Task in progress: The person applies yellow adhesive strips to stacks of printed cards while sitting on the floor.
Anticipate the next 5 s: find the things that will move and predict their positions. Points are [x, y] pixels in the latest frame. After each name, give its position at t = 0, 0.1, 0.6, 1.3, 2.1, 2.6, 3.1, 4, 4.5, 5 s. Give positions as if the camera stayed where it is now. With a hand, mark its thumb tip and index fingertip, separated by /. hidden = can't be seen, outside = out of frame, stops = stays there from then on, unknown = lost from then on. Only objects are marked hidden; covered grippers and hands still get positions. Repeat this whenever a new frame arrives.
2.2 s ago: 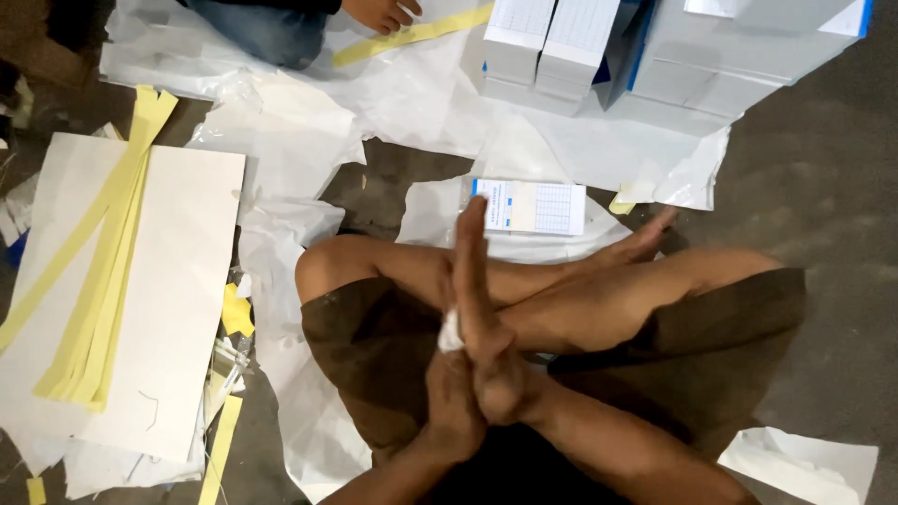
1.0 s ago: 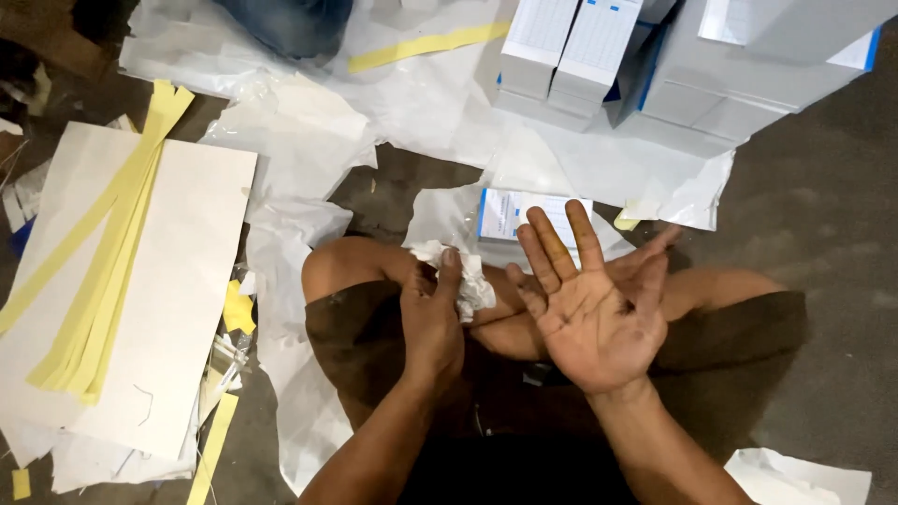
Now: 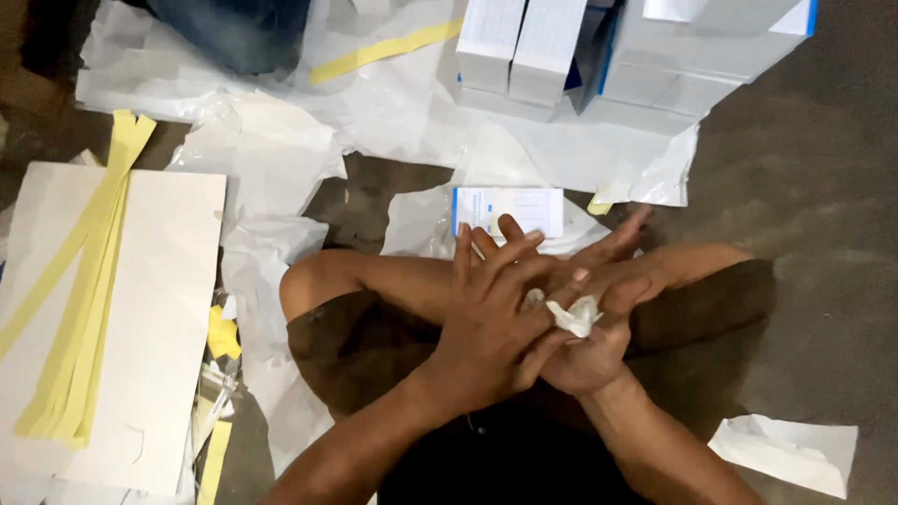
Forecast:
crumpled white tissue: [570, 314] [563, 321] [572, 328] hidden hidden hidden hidden [463, 272] [483, 312] [472, 273]
left hand: [566, 338]/[583, 283] [566, 334]/[567, 315] [567, 367]/[589, 290] [603, 385]/[605, 368] [552, 337]/[532, 307] unknown
right hand: [648, 278]/[507, 227] [639, 272]/[502, 231] [659, 300]/[510, 259] [584, 323]/[518, 269] [514, 303]/[493, 279] unknown

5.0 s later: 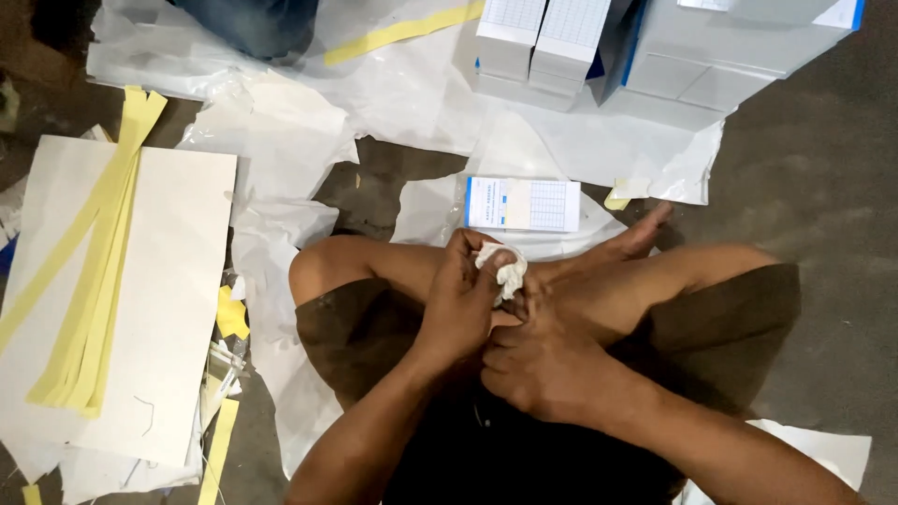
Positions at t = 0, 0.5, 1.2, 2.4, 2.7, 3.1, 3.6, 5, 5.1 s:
crumpled white tissue: [504, 269] [516, 270] [496, 269] [618, 353] [587, 347] [533, 281] [582, 332] [622, 346] [617, 336]
left hand: [510, 257]/[499, 253] [522, 261]/[511, 254] [501, 255]/[482, 248] [605, 349]/[615, 296] [593, 340]/[595, 289] [529, 268]/[514, 244] [564, 335]/[578, 310] [621, 347]/[614, 321] [620, 328]/[604, 315]
right hand: [501, 379]/[510, 373] [492, 361]/[480, 341] [506, 341]/[500, 303] [705, 259]/[587, 186] [738, 298]/[591, 190] [558, 362]/[710, 235] [544, 312]/[600, 216] [677, 284]/[640, 211] [689, 283]/[586, 222]

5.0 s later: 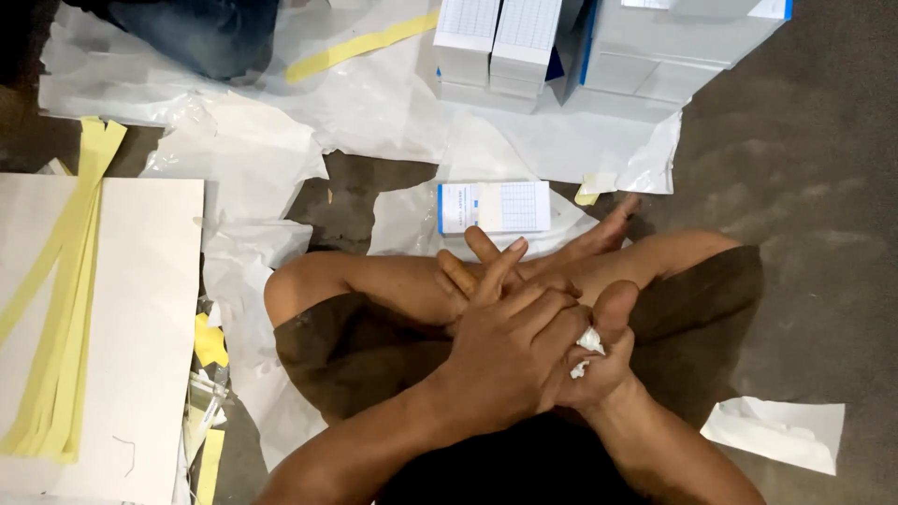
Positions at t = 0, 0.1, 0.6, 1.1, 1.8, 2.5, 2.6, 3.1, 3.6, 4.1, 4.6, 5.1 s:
crumpled white tissue: [586, 348] [580, 338] [556, 335] [557, 334] [565, 322] [553, 325] [555, 317] [527, 287] [503, 275] [521, 274] [522, 288] [504, 275]
left hand: [585, 349]/[577, 324] [583, 330]/[567, 318] [544, 338]/[565, 311] [552, 339]/[562, 311] [572, 319]/[568, 304] [566, 325]/[542, 267] [565, 323]/[546, 268] [532, 295]/[546, 290] [499, 263]/[527, 285] [522, 264]/[541, 267] [526, 283]/[550, 280] [504, 267]/[532, 287]
right hand: [637, 281]/[596, 214] [645, 280]/[545, 228] [630, 273]/[470, 262] [616, 261]/[463, 252] [604, 265]/[550, 211] [732, 380]/[665, 195] [734, 373]/[671, 182] [757, 363]/[656, 194] [682, 435]/[673, 234] [635, 430]/[672, 255] [703, 314]/[619, 199] [706, 319]/[632, 191]

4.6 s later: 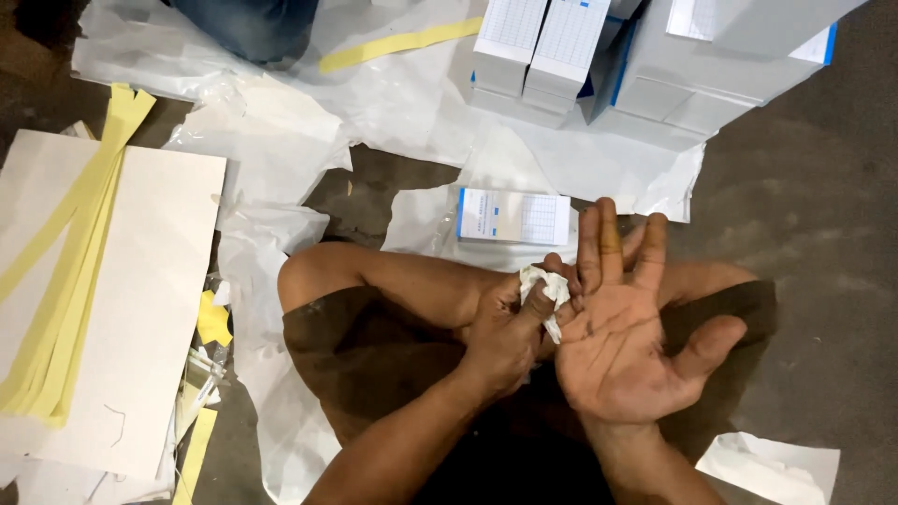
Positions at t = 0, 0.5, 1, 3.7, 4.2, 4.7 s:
crumpled white tissue: [544, 292] [526, 278] [509, 269] [521, 268] [525, 276] [504, 309]
left hand: [550, 287]/[573, 286] [527, 269]/[552, 291] [499, 251]/[547, 275] [504, 264]/[495, 222] [531, 280]/[531, 267] [497, 306]/[501, 290]
right hand: [742, 334]/[655, 211] [746, 339]/[670, 205] [665, 422]/[703, 259] unknown

